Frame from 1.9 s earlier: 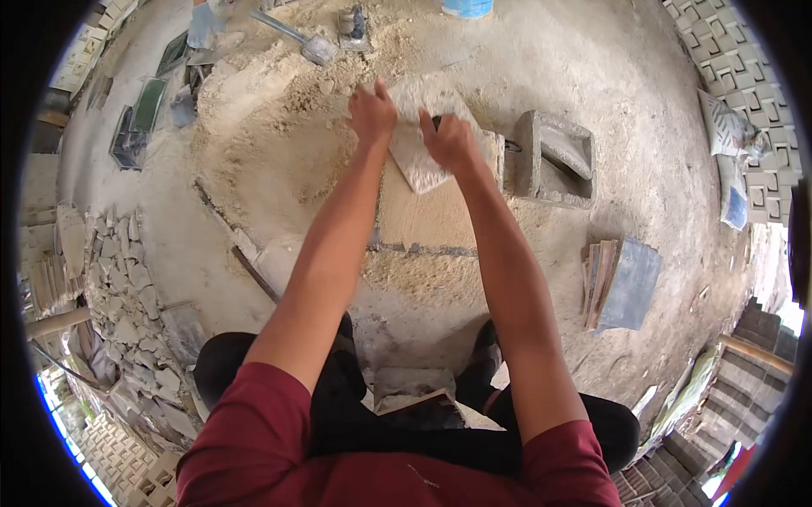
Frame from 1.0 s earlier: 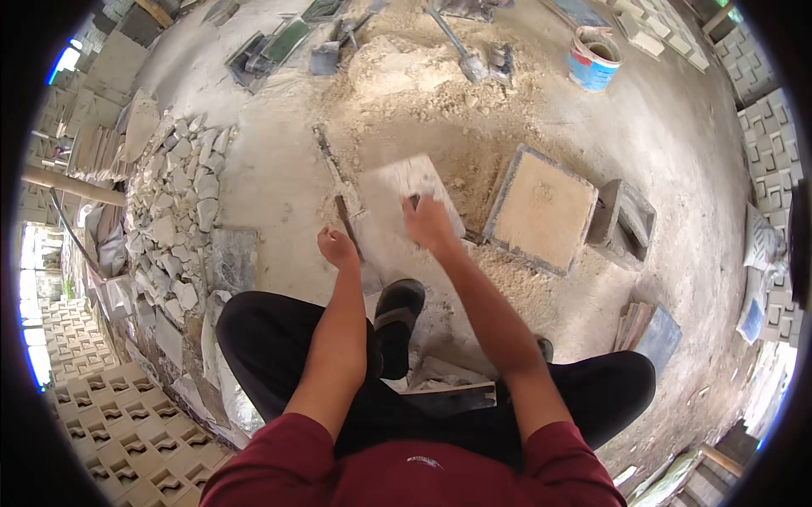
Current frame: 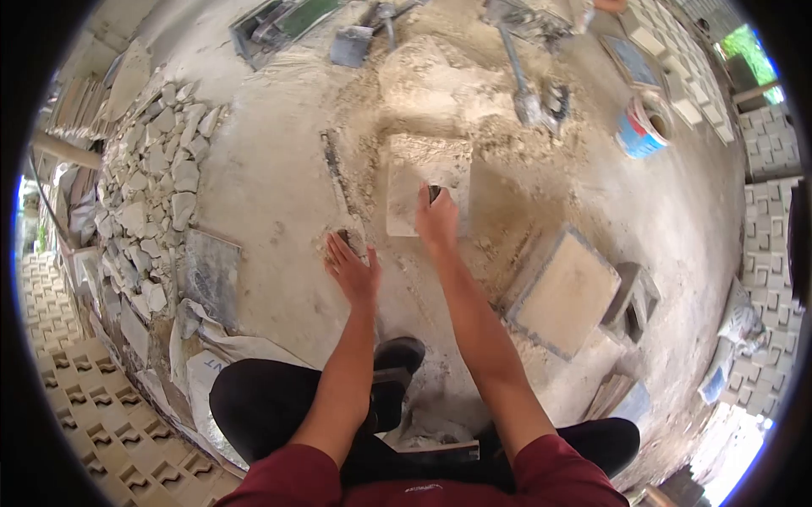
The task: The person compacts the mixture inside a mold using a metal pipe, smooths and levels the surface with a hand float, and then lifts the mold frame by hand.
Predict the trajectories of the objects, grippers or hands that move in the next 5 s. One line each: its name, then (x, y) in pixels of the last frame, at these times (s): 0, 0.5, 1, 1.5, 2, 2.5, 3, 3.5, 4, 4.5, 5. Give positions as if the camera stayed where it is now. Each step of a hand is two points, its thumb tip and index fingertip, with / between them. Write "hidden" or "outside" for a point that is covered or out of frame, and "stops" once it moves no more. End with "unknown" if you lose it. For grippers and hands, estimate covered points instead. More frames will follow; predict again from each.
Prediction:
square hand float with black handle: (429, 185) (583, 323) (590, 329) (438, 231) (449, 240) stops
long dark-handled metal scraper: (346, 238) (346, 238) (346, 238) (351, 262) (354, 257) (419, 247) (399, 247) stops
left hand: (370, 248)/(335, 236) (382, 243)/(349, 232) (558, 308)/(563, 275) (368, 282)/(347, 280) (363, 279)/(352, 278) (440, 264)/(431, 255) (476, 247)/(464, 227) (590, 274)/(587, 247) (594, 267)/(594, 238) (541, 239)/(532, 238) (539, 239)/(532, 237)
right hand: (421, 186)/(431, 199) (593, 332)/(593, 339) (602, 342)/(601, 347) (445, 246)/(450, 252) (465, 287)/(466, 277) (499, 292)/(499, 289) (611, 293)/(631, 293) (579, 301)/(597, 282) (608, 305)/(621, 297) (546, 133)/(547, 130) (518, 93)/(525, 88)

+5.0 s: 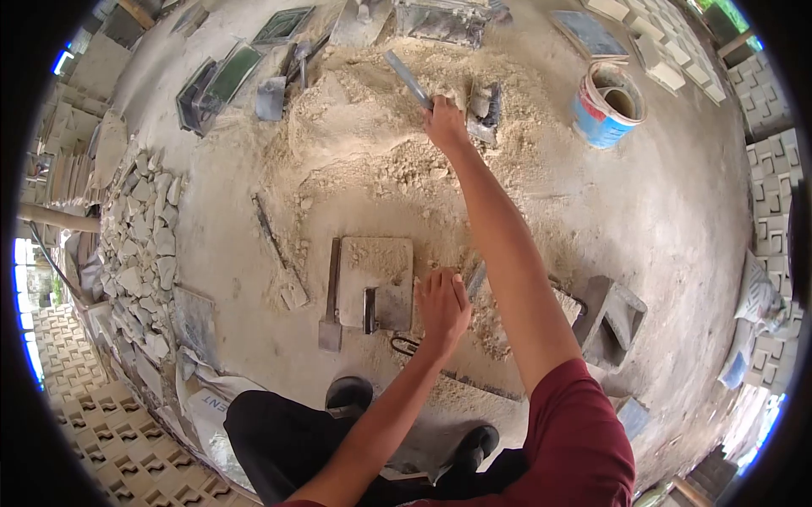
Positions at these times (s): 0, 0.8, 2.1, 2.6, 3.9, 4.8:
metal pipe tamper with block head: (425, 98) (612, 373) (575, 364) (563, 385) (599, 419) (555, 381)
left hand: (456, 280)/(452, 276) (441, 305)/(440, 301) (448, 308)/(445, 304) (447, 305)/(444, 301) (448, 305)/(440, 290) (451, 305)/(443, 288)
right hand: (426, 111)/(434, 102) (609, 335)/(588, 367) (573, 317)/(552, 341) (570, 324)/(551, 349) (583, 346)/(558, 365) (541, 312)/(527, 335)

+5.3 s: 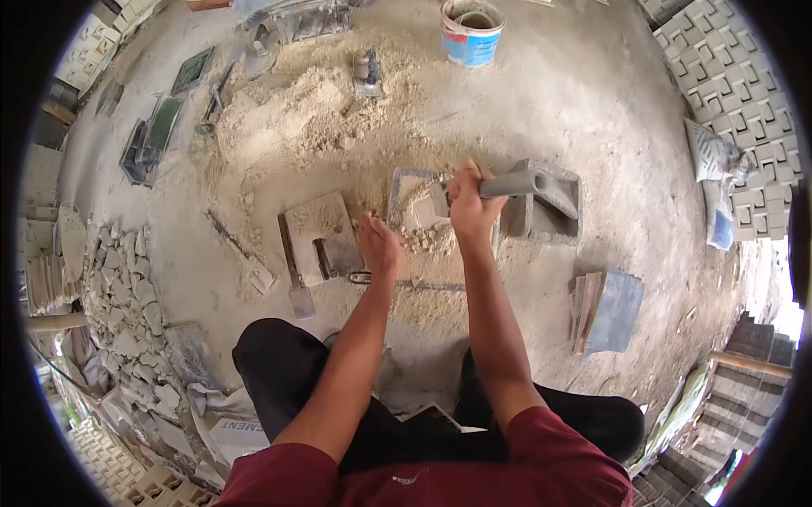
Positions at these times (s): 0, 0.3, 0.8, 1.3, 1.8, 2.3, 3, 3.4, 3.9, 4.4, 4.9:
square hand float with black handle: (321, 237) (321, 237) (321, 237) (321, 237) (321, 237) (320, 238) (308, 244) (487, 229) (472, 226) (387, 232) (417, 250)
metal pipe tamper with block head: (486, 189) (490, 187) (445, 216) (344, 265) (323, 203) (337, 203) (348, 197) stops
left hand: (373, 219)/(369, 213) (377, 215)/(370, 209) (373, 223)/(373, 218) (300, 274)/(286, 273) (311, 261)/(300, 258) (322, 253)/(315, 260) (316, 258)/(312, 257) (418, 261)/(416, 256) (360, 226)/(373, 220) (300, 231)/(302, 226) (379, 228)/(372, 213)
right hand: (466, 161)/(458, 188) (466, 164)/(460, 189) (426, 190)/(432, 217) (327, 252)/(333, 276) (316, 197)/(335, 201) (327, 199)/(337, 194) (334, 242)/(330, 268) (495, 227)/(489, 250) (485, 230)/(473, 247) (381, 242)/(395, 248) (425, 266)/(434, 278)

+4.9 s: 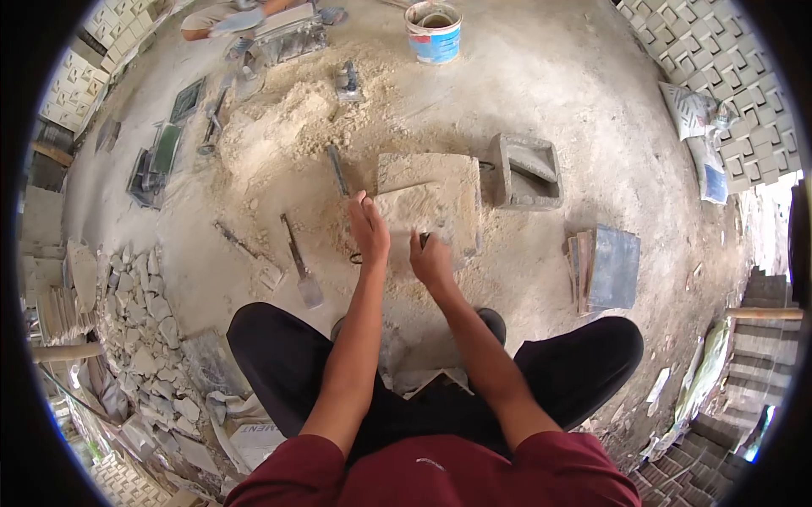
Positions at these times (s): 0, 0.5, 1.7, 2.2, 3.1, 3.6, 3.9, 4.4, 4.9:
square hand float with black handle: (409, 226) (428, 131) (454, 239) (477, 138) (452, 151) (392, 245) (398, 163) (403, 226) (468, 158)
left hand: (368, 200)/(362, 192) (344, 208)/(338, 200) (370, 210)/(373, 214) (367, 212)/(365, 215) (367, 212)/(376, 220) (322, 219)/(332, 212) (335, 222)/(345, 217) (342, 211)/(345, 208) (372, 207)/(375, 208)
right hand: (414, 232)/(425, 245) (426, 113)/(423, 132) (452, 246)/(461, 261) (480, 126)/(479, 152) (453, 140)/(456, 159) (388, 250)/(401, 264) (395, 152)/(401, 170) (399, 227)/(410, 240) (469, 146)/(470, 162)

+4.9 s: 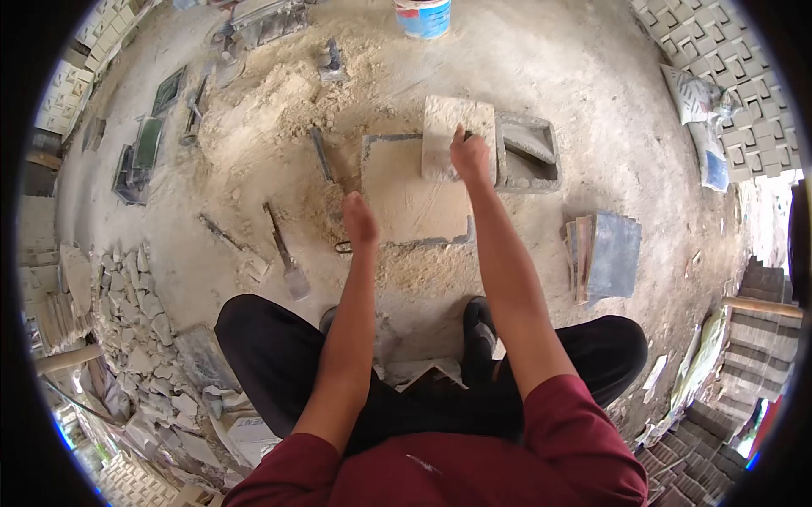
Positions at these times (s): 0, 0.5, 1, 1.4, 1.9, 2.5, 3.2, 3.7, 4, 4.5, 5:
square hand float with black handle: (458, 139) (423, 209) (451, 214) (401, 216) (397, 125) (413, 186) (446, 210) (349, 170) (441, 151) (375, 211) (382, 188)
left hand: (354, 194)/(359, 194) (320, 196)/(332, 185) (312, 195)/(318, 188) (300, 210)/(306, 207) (297, 217)/(302, 213) (338, 201)/(357, 201) (335, 205)/(347, 210) (309, 238)/(319, 224) (299, 227)/(306, 216) (283, 225)/(289, 214) (294, 226)/(299, 216)
right hand: (460, 125)/(461, 143) (418, 209)/(425, 224) (451, 211)/(455, 225) (393, 219)/(405, 232) (390, 110)/(393, 126) (407, 178)/(415, 193) (444, 210)/(452, 225) (334, 168)/(350, 174) (438, 137)/(444, 158) (366, 211)/(380, 223) (374, 180)/(386, 192)

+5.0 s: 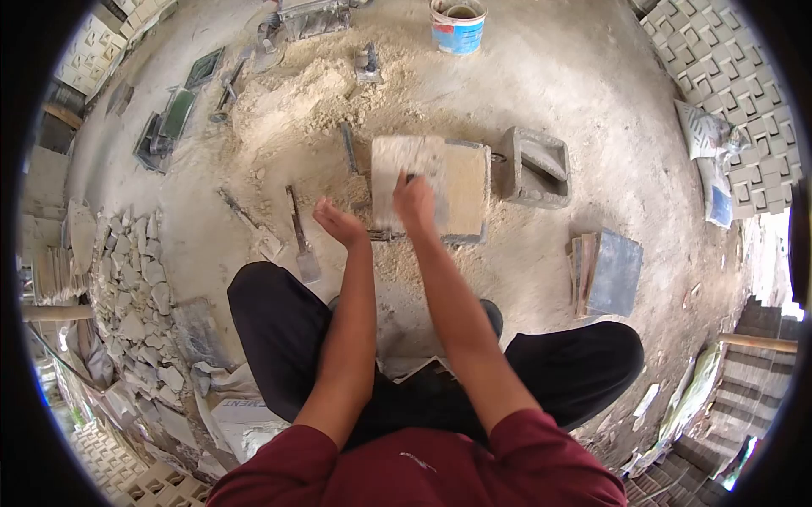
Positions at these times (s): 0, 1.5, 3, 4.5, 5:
square hand float with black handle: (409, 181) (398, 172) (422, 155) (474, 173) (419, 202)
left hand: (320, 205)/(325, 198) (316, 206)/(322, 201) (305, 217)/(313, 215) (330, 197)/(332, 189) (335, 201)/(342, 195)
right hand: (402, 172)/(411, 186) (389, 162)/(395, 179) (418, 144)/(428, 159) (476, 166)/(478, 184) (418, 203)/(430, 215)

